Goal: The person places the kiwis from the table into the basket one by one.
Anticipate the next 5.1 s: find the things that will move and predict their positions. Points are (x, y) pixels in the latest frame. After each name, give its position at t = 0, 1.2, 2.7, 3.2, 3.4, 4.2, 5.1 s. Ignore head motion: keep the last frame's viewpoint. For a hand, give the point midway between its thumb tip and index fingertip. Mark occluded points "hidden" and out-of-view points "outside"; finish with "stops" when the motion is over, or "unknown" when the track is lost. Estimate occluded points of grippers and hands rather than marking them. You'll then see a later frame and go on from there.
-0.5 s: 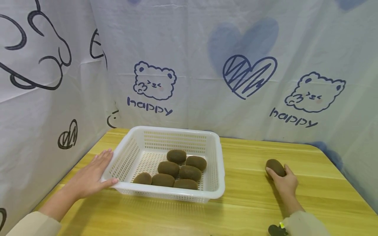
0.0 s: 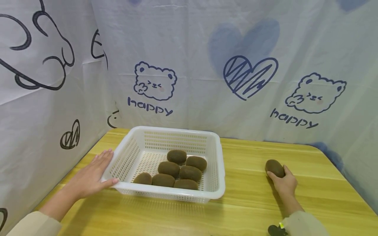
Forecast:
brown kiwi: (275, 168) (271, 165) (245, 148) (225, 151) (214, 153) (171, 159) (157, 166)
right hand: (271, 166) (267, 163) (242, 145) (223, 148) (213, 149) (170, 155) (158, 161)

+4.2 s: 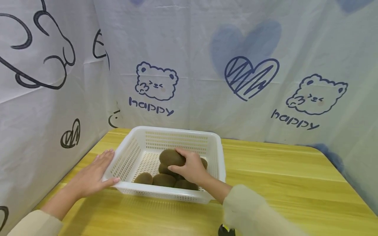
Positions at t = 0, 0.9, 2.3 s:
brown kiwi: (172, 159) (158, 166) (155, 166)
right hand: (171, 155) (159, 161) (161, 153)

